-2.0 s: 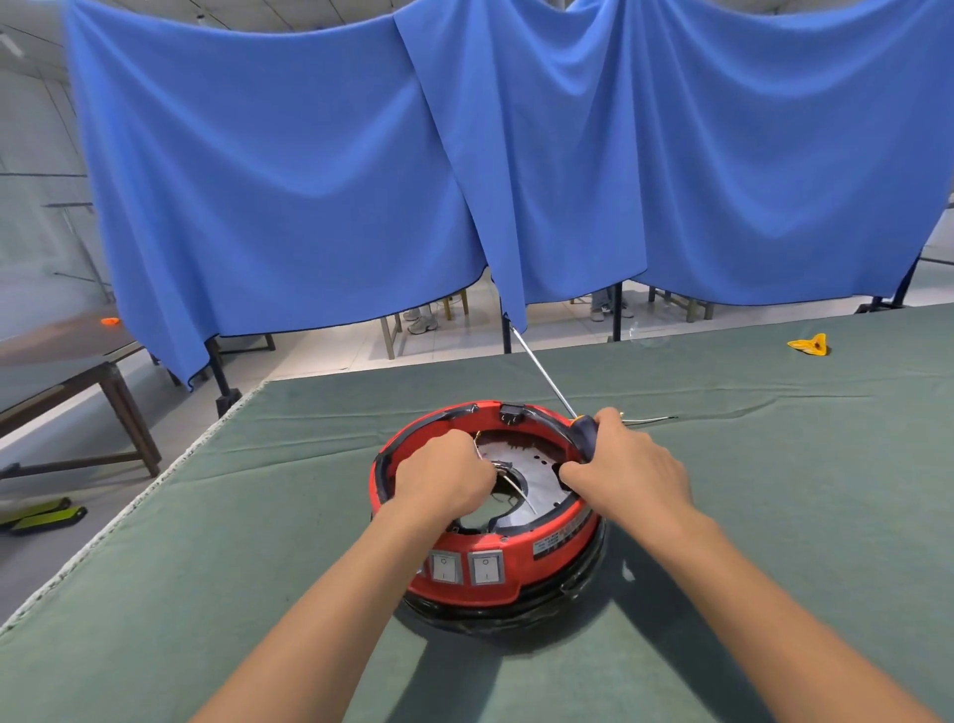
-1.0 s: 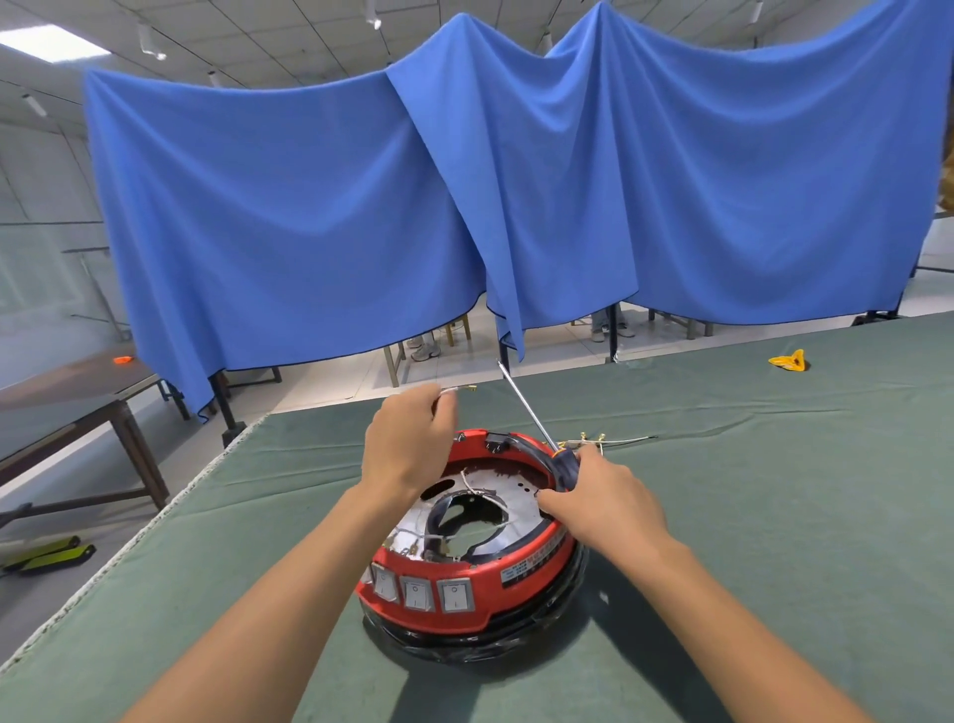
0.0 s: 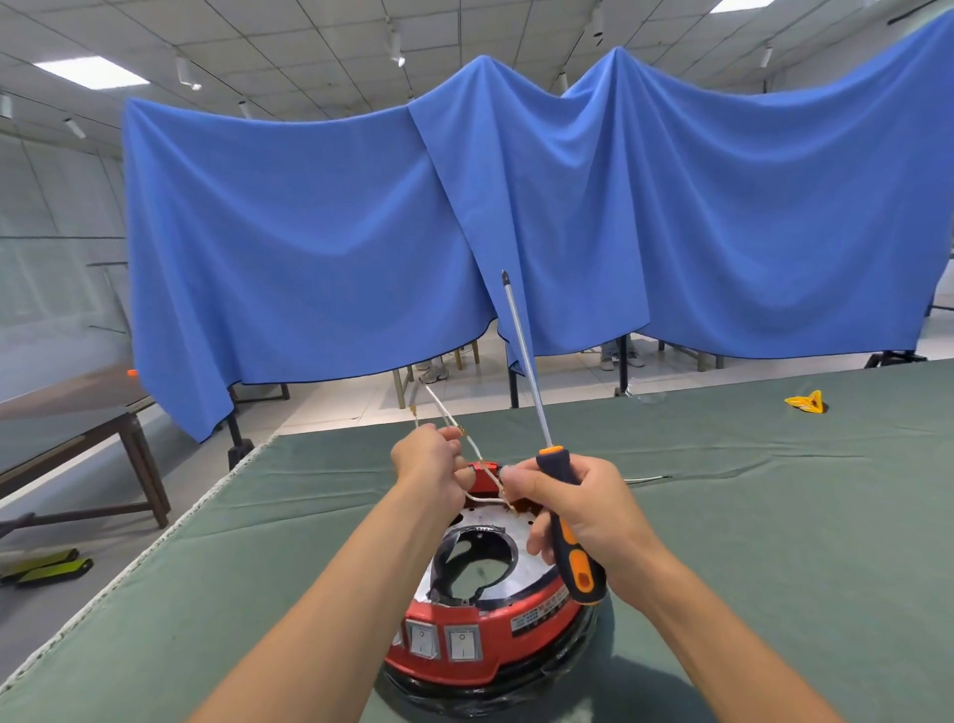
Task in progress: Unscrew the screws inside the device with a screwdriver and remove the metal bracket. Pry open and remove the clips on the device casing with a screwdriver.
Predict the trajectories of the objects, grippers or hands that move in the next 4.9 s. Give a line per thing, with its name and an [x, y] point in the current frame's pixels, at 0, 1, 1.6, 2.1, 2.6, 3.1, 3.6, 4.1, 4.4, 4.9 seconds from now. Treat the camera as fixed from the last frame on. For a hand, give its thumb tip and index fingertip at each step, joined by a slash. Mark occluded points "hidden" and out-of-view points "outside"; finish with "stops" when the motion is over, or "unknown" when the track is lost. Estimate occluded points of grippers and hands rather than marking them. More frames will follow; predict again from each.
round red and black cooker base: [484, 593] [476, 578] [446, 639] [449, 628] [449, 628] [452, 678] [451, 668] [479, 665] [497, 661] [497, 661]
black and orange screwdriver: [552, 449] [689, 442] [660, 492] [593, 485] [576, 503] [571, 517] [573, 554] hidden hidden hidden
long white wire harness with brass terminals: [480, 459] [609, 406] [593, 468] [606, 485] stops
short white wire: [416, 416] [498, 455] [487, 480] [458, 482] [453, 497] [429, 504] [401, 511] stops
small black power socket: [508, 475] [508, 475] [508, 475] [508, 475] [508, 475] [508, 475] [508, 475] [504, 528] stops
left hand: [435, 446]/[459, 436] [497, 455]/[494, 481] [488, 495]/[470, 520] [438, 483]/[452, 497] [445, 473]/[457, 480] [447, 544]/[465, 537] [461, 545]/[484, 499] [469, 550]/[476, 515] [484, 548]/[478, 482] [491, 543]/[484, 478]
right hand: [495, 472]/[505, 485] [630, 447]/[634, 455] [616, 482]/[618, 504] [565, 491]/[574, 511] [561, 521]/[570, 534] [548, 528]/[570, 545] [517, 521]/[539, 534] [501, 529]/[504, 514] [494, 518]/[501, 505] [493, 524]/[506, 506]

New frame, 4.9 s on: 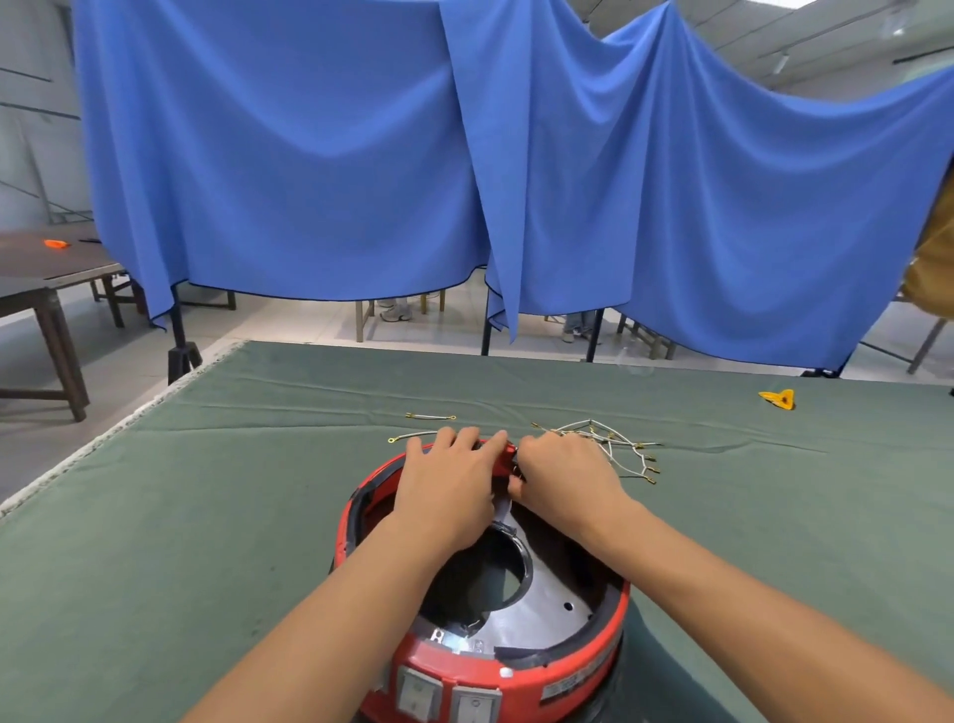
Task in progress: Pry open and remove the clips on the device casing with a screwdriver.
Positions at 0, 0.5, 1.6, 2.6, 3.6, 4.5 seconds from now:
round red and black cooker base: [483, 590] [483, 590] [494, 586] [483, 584] [461, 595] [487, 566]
small black power socket: [517, 467] [523, 463] [522, 463] [555, 468] [527, 434] [575, 416]
left hand: [506, 480]/[505, 416] [493, 474]/[504, 416] [492, 472]/[504, 420] [528, 459]/[538, 431] [509, 444]/[531, 407] [484, 438]/[485, 425]
right hand: [510, 462]/[521, 447] [529, 464]/[533, 447] [525, 460]/[530, 450] [569, 456]/[564, 482] [563, 451]/[559, 484] [580, 401]/[582, 423]

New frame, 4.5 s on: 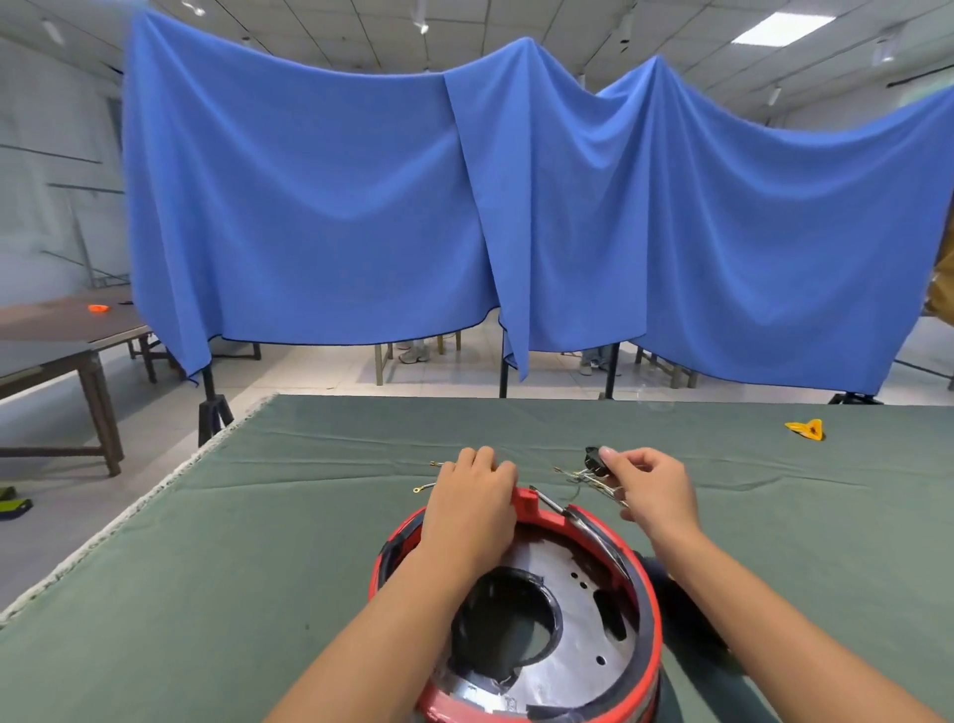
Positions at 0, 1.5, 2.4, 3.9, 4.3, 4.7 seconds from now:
round red and black cooker base: [517, 619] [504, 633] [478, 527] [465, 517] stops
black and orange screwdriver: [644, 564] [706, 499] [640, 473] [581, 438] [574, 449] [582, 450]
small black power socket: [596, 461] [596, 498] hidden hidden hidden hidden
left hand: [508, 487]/[508, 473] [635, 608]/[595, 612] [504, 501]/[495, 541] [505, 545]/[493, 525] stops
right hand: [600, 445]/[603, 467] [728, 520]/[672, 483] [633, 443]/[634, 476] [576, 385]/[576, 410] [573, 393]/[574, 424] [577, 395]/[587, 421]

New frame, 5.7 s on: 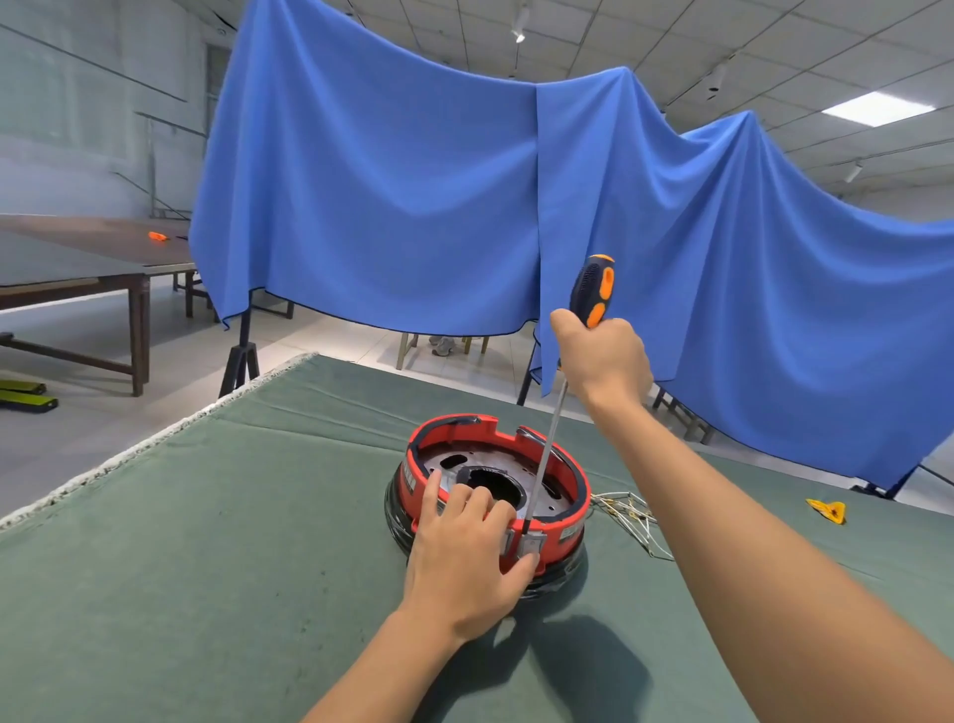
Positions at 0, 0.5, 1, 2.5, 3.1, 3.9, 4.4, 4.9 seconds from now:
black and orange screwdriver: [566, 380] [619, 393] [652, 427] [621, 388] [606, 400] [501, 411] [676, 438] [708, 546]
left hand: [537, 547]/[509, 531] [534, 539]/[511, 527] [529, 539]/[511, 528] [505, 508]/[502, 526] [493, 505]/[487, 524] [488, 499]/[489, 519] [517, 515]/[511, 519] [514, 506]/[507, 521]
right hand: [562, 319]/[579, 350] [623, 343]/[623, 377] [659, 380]/[649, 414] [621, 338]/[628, 372] [606, 351]/[616, 384] [469, 364]/[496, 381] [697, 386]/[683, 418] [752, 527]/[727, 541]

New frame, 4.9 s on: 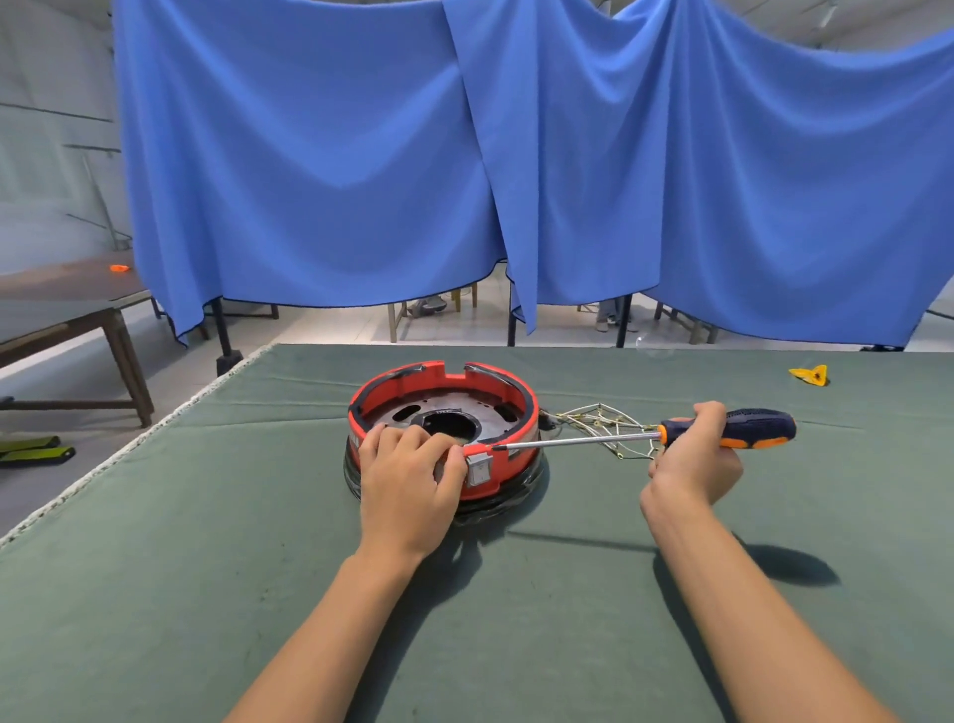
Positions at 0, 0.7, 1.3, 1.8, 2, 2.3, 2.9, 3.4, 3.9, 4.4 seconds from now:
black and orange screwdriver: [656, 435] [650, 460] [626, 439] [592, 423] [581, 422] [636, 434] [615, 439] [568, 422] [627, 436] [607, 437]
right hand: [696, 406]/[672, 425] [694, 434]/[662, 447] [662, 412]/[640, 427] [606, 390]/[595, 412] [594, 384]/[585, 406] [665, 403]/[646, 420] [653, 408]/[629, 425] [586, 381]/[580, 408] [657, 403]/[633, 420] [644, 402]/[619, 423]

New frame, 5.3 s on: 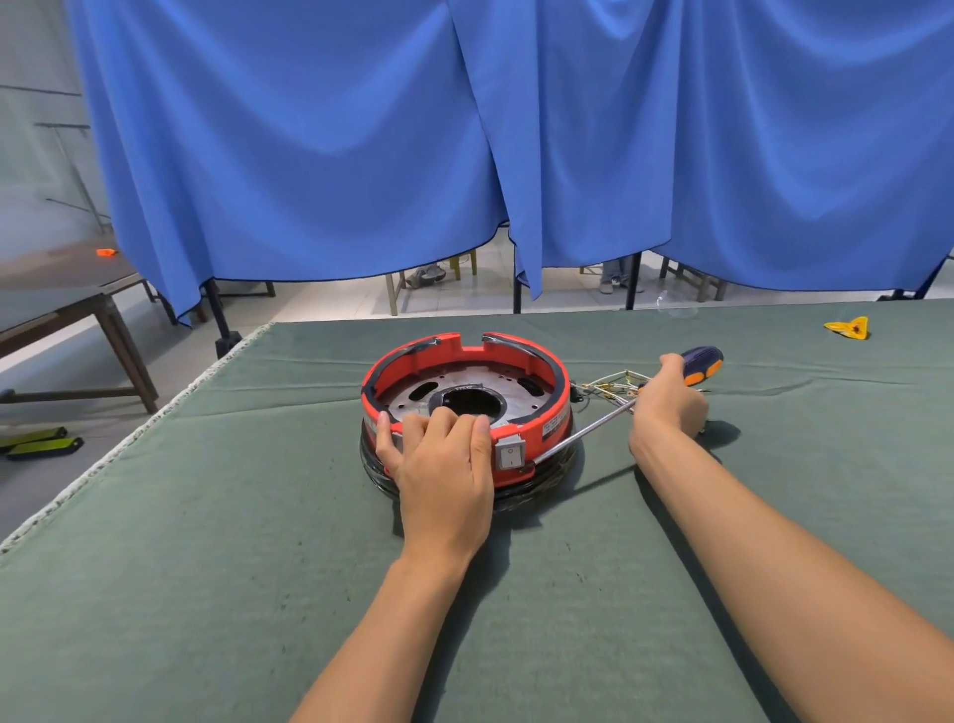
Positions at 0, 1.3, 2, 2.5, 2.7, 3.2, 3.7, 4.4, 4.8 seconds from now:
black and orange screwdriver: [637, 400] [602, 308] [553, 272] [466, 312] [458, 311] [478, 311] [426, 324] [572, 275] [554, 300]
left hand: [474, 415]/[485, 445] [458, 415]/[476, 423] [455, 418]/[475, 438] [455, 421]/[473, 444] [457, 416]/[471, 439] [461, 417]/[482, 439] [459, 423]/[479, 448] [472, 423]/[488, 437] [470, 422]/[487, 437]
right hand: [666, 359]/[647, 385] [608, 208]/[609, 275] [538, 174]/[564, 243] [432, 239]/[464, 284] [415, 245]/[448, 283] [450, 252]/[483, 291] [374, 277]/[417, 302] [559, 189]/[590, 241] [537, 226]/[559, 274]

